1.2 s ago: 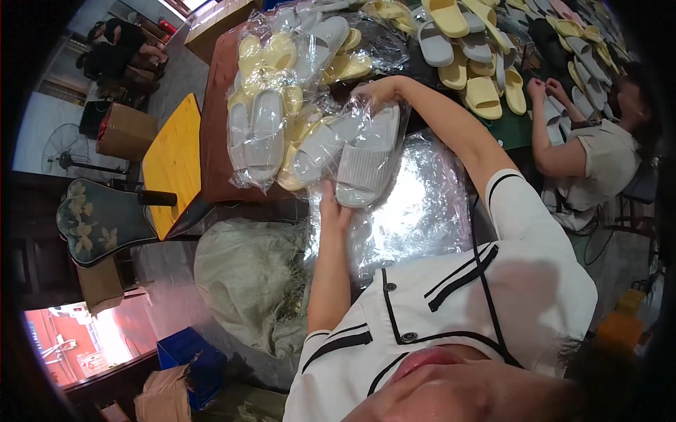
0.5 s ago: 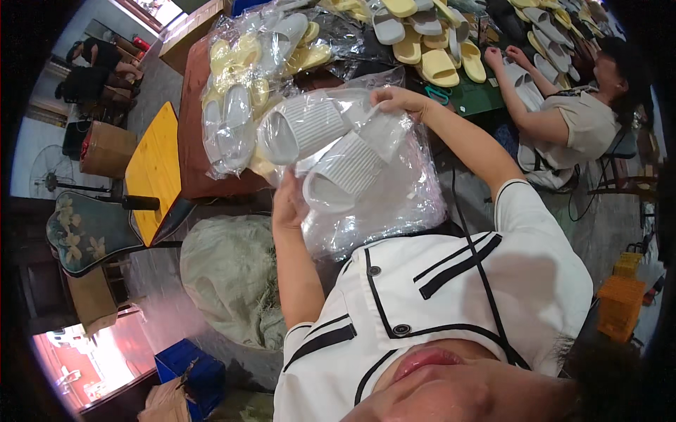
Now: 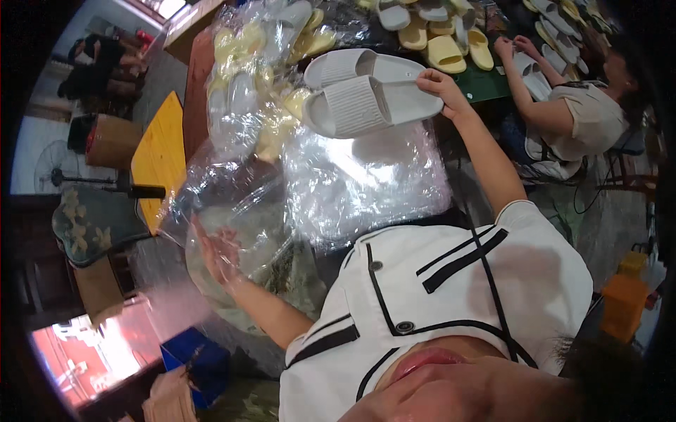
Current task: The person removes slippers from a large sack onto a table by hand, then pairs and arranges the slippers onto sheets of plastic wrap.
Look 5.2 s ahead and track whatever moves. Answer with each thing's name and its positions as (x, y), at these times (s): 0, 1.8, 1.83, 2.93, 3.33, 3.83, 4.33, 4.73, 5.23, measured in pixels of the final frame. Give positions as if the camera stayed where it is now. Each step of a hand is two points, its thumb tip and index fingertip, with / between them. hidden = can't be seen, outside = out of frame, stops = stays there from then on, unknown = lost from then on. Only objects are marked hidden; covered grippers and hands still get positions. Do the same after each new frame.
pair of gray slippers: (370, 93) (358, 17) stops
clear plastic bag: (227, 209) (359, 166) (362, 166) (364, 162) (364, 162) (364, 162) hidden hidden hidden
pair of black slippers: (346, 25) (346, 25) (346, 25) (346, 25) (333, 22) (350, 51) (360, 135) (352, 147) (354, 144)
clear plastic bag: (346, 25) (346, 25) (346, 25) (346, 25) (333, 23) (350, 54) (362, 135) (355, 146) (350, 145)
left hand: (203, 243)/(195, 220) (330, 175)/(320, 146) (342, 171)/(331, 142) (345, 174)/(330, 158) (343, 176)/(330, 158) (344, 174)/(331, 156) (271, 163)/(294, 147) (296, 188)/(289, 184) (294, 180)/(287, 167)
right hand: (416, 81)/(417, 79) (405, 180)/(373, 153) (403, 180)/(371, 154) (359, 44)/(348, 30) (353, 33)/(348, 10) (390, 27)/(392, 27) (374, 62)/(367, 68) (418, 106)/(413, 107) (391, 161)/(374, 158)

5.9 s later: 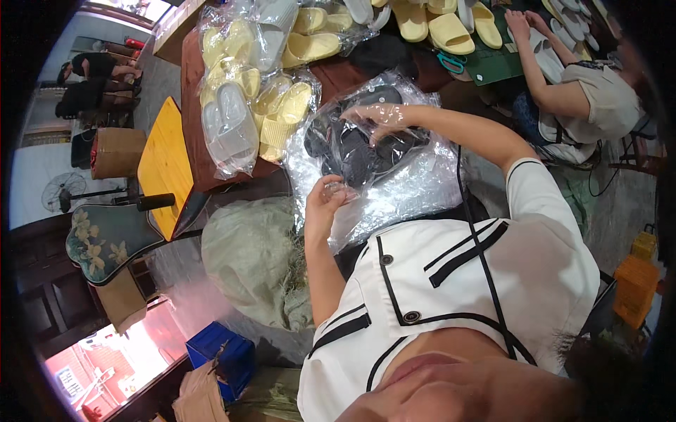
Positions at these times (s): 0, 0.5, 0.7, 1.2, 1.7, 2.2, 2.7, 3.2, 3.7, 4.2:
pair of black slippers: (364, 137) (363, 118) (400, 110) outside outside stops
clear plastic bag: (361, 137) (355, 129) (361, 140) (369, 160) (367, 163) (370, 155) (360, 169) stops
pair of gray slippers: (229, 127) (229, 127) (229, 127) (229, 127) (229, 127) (229, 127) (229, 127) (229, 127) (223, 130) (279, 102)
clear plastic bag: (229, 130) (229, 130) (229, 130) (229, 130) (229, 130) (229, 130) (229, 130) (229, 130) (223, 133) (277, 108)
left hand: (346, 194)/(340, 178) (302, 209)/(296, 197) (299, 218)/(293, 206) (310, 232)/(299, 214) (310, 246)/(295, 226) (337, 162)/(319, 146) (337, 163)/(318, 149) (339, 164)/(319, 149) (339, 163)/(320, 148) (260, 184)/(288, 156)
right hand: (373, 145)/(346, 119) (373, 111)/(355, 101) (406, 102)/(390, 96) outside (393, 102)/(348, 79) (419, 171)/(377, 148) (338, 74)/(328, 59) (241, 141)/(224, 119) (232, 142)/(230, 129) (284, 123)/(294, 101)

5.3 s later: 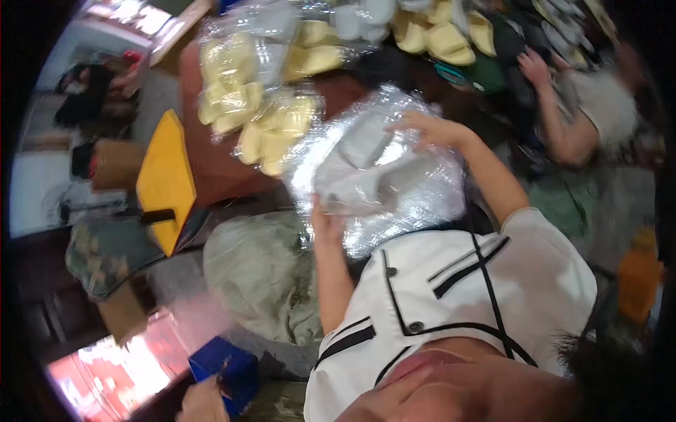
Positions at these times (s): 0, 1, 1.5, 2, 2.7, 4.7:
pair of gray slippers: (375, 169) (412, 128) (449, 52) outside hidden outside
left hand: (312, 194)/(325, 187) (338, 203)/(325, 180) (298, 189)/(297, 174) (302, 183)/(276, 172) (304, 181)/(284, 163) (345, 194)/(328, 178)
right hand: (416, 154)/(392, 130) (448, 126)/(439, 106) (496, 71)/(498, 62) outside (386, 224)/(349, 227) (333, 95)/(316, 83)

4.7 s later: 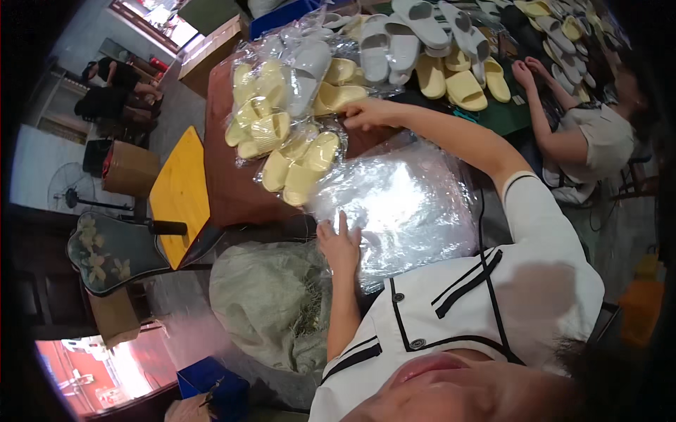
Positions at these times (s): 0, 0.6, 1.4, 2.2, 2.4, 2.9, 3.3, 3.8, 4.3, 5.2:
pair of gray slippers: (306, 74) (296, 74) (383, 156) (392, 213) (391, 206) (387, 207) (384, 207) (424, 184) (476, 138) (436, 62)
clear plastic bag: (306, 74) (296, 74) (393, 161) (395, 209) (394, 202) (391, 203) (388, 204) (387, 197) (382, 217) (384, 219)
left hand: (354, 234)/(339, 218) (359, 230)/(343, 214) (298, 234)/(297, 206) (342, 237)/(329, 225) (342, 237)/(328, 223) (341, 236)/(327, 223) (337, 238)/(325, 223) (318, 239)/(303, 220) (311, 242)/(299, 224) (321, 244)/(302, 223)
right hand: (348, 138)/(332, 125) (314, 66)/(318, 61) (426, 92)/(406, 84) (443, 192)/(432, 179) (436, 186)/(423, 163) (425, 197)/(413, 167) (423, 204)/(407, 172) (463, 183)/(459, 167) (514, 154)/(518, 141) (443, 55)/(452, 36)

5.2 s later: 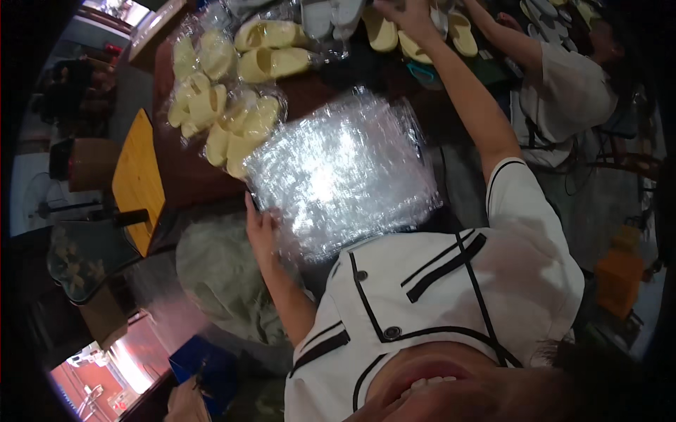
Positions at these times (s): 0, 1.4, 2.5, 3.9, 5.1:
pair of yellow slippers: (272, 51) (283, 36) (324, 82) (445, 105) outside
clear plastic bag: (279, 51) (290, 36) (330, 83) (336, 156) (345, 163)
left hand: (271, 203)/(252, 181) (335, 179)/(317, 158) (305, 177)/(295, 165) (245, 192)/(230, 172) (339, 186)/(318, 161)
right hand: outside (333, 20)/(325, 11) (397, 77)/(383, 54) (462, 127)/(464, 110) outside

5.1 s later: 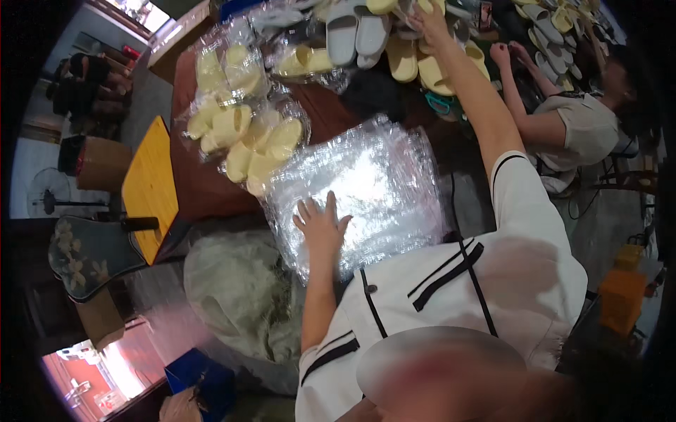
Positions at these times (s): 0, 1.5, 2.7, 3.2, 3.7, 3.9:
pair of yellow slippers: (407, 8) (394, 1) (394, 1) hidden hidden hidden
bagged pair of yellow slippers: (304, 61) (304, 61) (295, 88) (342, 178) (333, 188) (332, 186)
left hand: (349, 217)/(329, 194) (338, 195)/(324, 176) (340, 195)/(327, 177) (318, 202)/(311, 183) (298, 218)/(295, 207) (268, 219)/(286, 204)
right hand: (415, 8)/(418, 0) (386, 162)/(355, 138) (347, 76)/(334, 64) (435, 155)/(427, 150) (413, 159)/(407, 150) (407, 163)/(402, 157)

